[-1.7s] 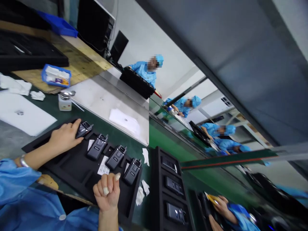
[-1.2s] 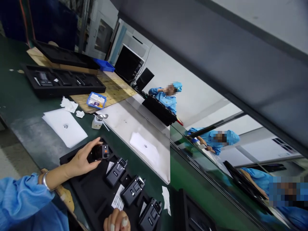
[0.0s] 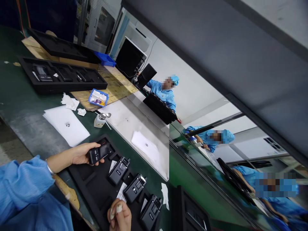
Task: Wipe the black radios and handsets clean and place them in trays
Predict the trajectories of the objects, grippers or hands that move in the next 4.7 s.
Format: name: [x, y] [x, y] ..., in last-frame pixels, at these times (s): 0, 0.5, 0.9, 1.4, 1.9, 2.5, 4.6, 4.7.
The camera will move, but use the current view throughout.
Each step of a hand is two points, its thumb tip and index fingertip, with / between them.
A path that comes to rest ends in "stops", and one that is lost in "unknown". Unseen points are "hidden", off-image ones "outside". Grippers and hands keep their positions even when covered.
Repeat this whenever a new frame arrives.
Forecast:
black handheld radio: [119, 171] [119, 171] [119, 171] [114, 165] [115, 176] [109, 169] [127, 160] [127, 161]
left hand: [101, 145]/[104, 153] [100, 153]/[96, 143] [113, 172]/[115, 154] [120, 169]/[116, 155] [114, 172]/[118, 179] [108, 171]/[111, 175] [131, 162]/[132, 161] [132, 163]/[132, 162]
right hand: [120, 205]/[114, 215] [116, 207]/[112, 218] [114, 210]/[109, 221] [116, 214]/[110, 224] [112, 212]/[109, 224] [122, 176]/[122, 167] unknown

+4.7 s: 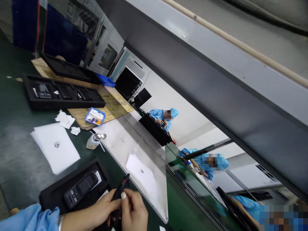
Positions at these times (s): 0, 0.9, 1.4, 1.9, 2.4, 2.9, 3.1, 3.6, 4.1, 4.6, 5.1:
black handheld radio: [119, 196] [116, 193] [122, 194] [125, 193] [126, 190] [106, 204] [102, 211] [101, 213] [101, 210] stops
black handheld radio: outside outside outside outside outside outside outside outside outside outside [103, 229]
thin white plastic strip: [102, 146] [119, 143] [139, 197] [147, 205] [138, 196] [137, 202] stops
left hand: [125, 200]/[125, 198] [123, 195]/[124, 198] [124, 196]/[123, 199] [126, 196]/[124, 200] [123, 192]/[124, 196] [107, 204]/[106, 212] [102, 210]/[100, 223] [102, 215]/[100, 230] outside/[113, 214] outside/[136, 207] outside
right hand: [125, 193]/[121, 191] [122, 153]/[122, 150] [146, 212]/[141, 219] [156, 226]/outside [146, 205]/[144, 209] outside outside outside outside outside outside/[119, 228]

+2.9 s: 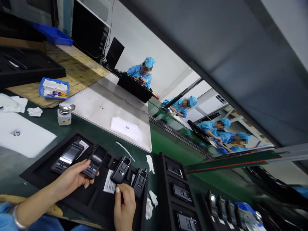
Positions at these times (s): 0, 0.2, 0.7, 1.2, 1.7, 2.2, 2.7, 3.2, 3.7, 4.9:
black handheld radio: [94, 162] [93, 167] [94, 168] [92, 167] stops
black handheld radio: [121, 170] [121, 170] [121, 170] [121, 170] [126, 169] [99, 177] [97, 189] [114, 184] [116, 187] [123, 193]
black handheld radio: [139, 183] [139, 183] [139, 183] [139, 183] [139, 183] [139, 183] [139, 183] [139, 183] [139, 182] [142, 190]
left hand: [93, 161]/[96, 166] [92, 166]/[94, 174] [93, 169]/[95, 178] [101, 188]/[102, 165] [124, 178]/[124, 154] [92, 180]/[102, 176] [88, 187]/[100, 184] [111, 179]/[115, 183] [109, 194]/[109, 189] [106, 202]/[106, 189]
right hand: [120, 188]/[117, 185] [115, 193]/[112, 190] [116, 193]/[111, 192] [122, 193]/[118, 189] [130, 193]/[127, 186] [115, 178]/[115, 170] [121, 170]/[120, 169] [129, 189]/[128, 193] [142, 194]/[142, 191] [146, 209]/[151, 188]

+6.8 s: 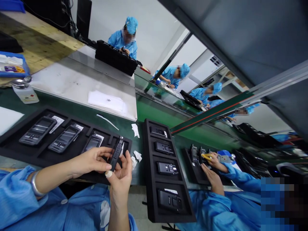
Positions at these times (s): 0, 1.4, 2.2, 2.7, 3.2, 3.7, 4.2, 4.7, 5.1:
black handheld radio: [116, 155] [118, 147] [120, 147] [120, 146] [119, 148] [120, 146] [121, 146] [120, 147] [118, 146]
crumpled white wipe: [134, 163] [134, 162] [116, 158] [119, 152] [129, 163] [120, 153] [117, 156] [138, 164] [136, 166]
left hand: [113, 166]/[116, 153] [117, 156]/[119, 150] [115, 160]/[119, 152] [116, 160]/[119, 152] [116, 158]/[119, 152] [116, 158]/[119, 151] [115, 160]/[119, 152] [116, 158]/[118, 151] [116, 158]/[115, 146]
right hand: [108, 171]/[128, 152] [136, 163]/[133, 159] [122, 159]/[114, 152] [124, 159]/[116, 153] [131, 165]/[125, 160] [128, 158]/[121, 151] [124, 159]/[114, 154] [142, 168]/[136, 162] [137, 171]/[137, 164]

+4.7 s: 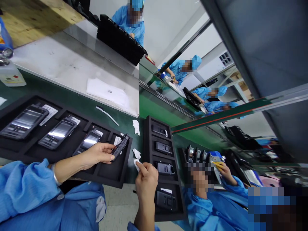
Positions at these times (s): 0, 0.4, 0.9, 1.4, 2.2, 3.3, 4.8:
crumpled white wipe: [137, 164] [135, 167] [135, 170] [135, 170] [133, 154] outside outside
left hand: [115, 159]/[117, 150] [115, 159]/[114, 144] [112, 159]/[112, 146] [110, 165]/[116, 151] [94, 174]/[99, 178] outside/[3, 146] outside/[3, 145]
right hand: [142, 168]/[135, 162] [136, 172]/[136, 165] [119, 160]/[117, 153] [121, 161]/[121, 156] [137, 157]/[134, 152] outside [11, 80]/[21, 85]

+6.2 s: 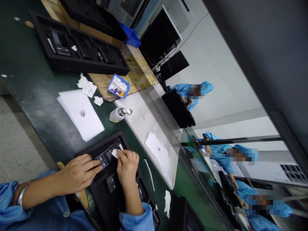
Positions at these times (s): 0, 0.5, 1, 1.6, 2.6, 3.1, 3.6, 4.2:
crumpled white wipe: [116, 153] [103, 158] [116, 154] [137, 179] [124, 177] [128, 167] [125, 164] [122, 188]
left hand: [94, 172]/[103, 169] [93, 171]/[102, 168] [93, 171]/[103, 168] [95, 185]/[106, 181] [107, 203]/[116, 196] [105, 202]/[116, 195] [105, 200]/[116, 194] [100, 200]/[111, 200]
right hand: [119, 155]/[113, 151] [110, 160]/[104, 156] [121, 157]/[117, 153] [140, 180]/[138, 178] [128, 179]/[122, 175] [130, 174]/[124, 170] [129, 167]/[123, 164] [130, 194]/[126, 190]

